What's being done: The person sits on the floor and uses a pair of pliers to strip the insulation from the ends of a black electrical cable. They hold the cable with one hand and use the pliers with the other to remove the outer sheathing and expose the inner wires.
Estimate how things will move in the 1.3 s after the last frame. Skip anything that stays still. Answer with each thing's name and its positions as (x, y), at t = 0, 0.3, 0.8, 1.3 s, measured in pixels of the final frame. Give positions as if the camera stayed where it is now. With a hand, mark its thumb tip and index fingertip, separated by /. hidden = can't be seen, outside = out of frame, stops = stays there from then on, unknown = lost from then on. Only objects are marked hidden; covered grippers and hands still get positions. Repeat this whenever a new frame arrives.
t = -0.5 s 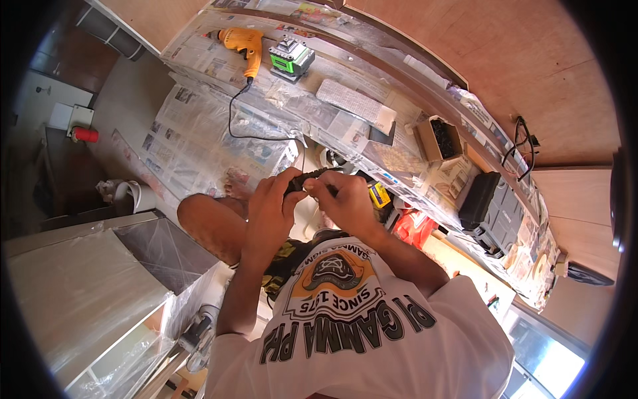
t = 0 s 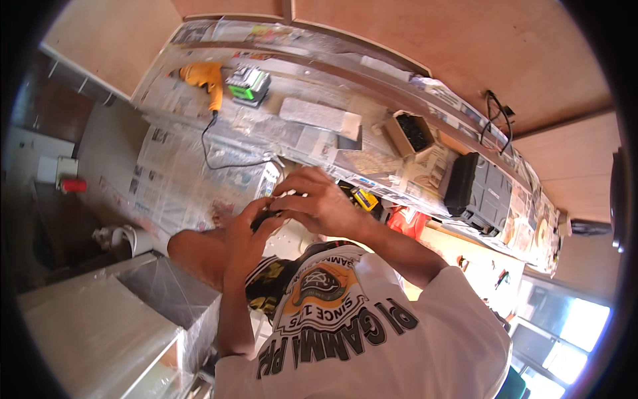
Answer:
black electrical cable: (237, 167) (248, 163) (245, 160) (261, 162)
dark-handled pliers: (262, 215) (272, 221) (277, 218) (287, 217)
left hand: (279, 221)/(272, 204) (286, 226)/(274, 200) (291, 222)/(265, 183) (293, 223)/(276, 180)
right hand: (287, 218)/(276, 209) (292, 215)/(289, 213) (294, 207)/(291, 204) (293, 207)/(293, 212)

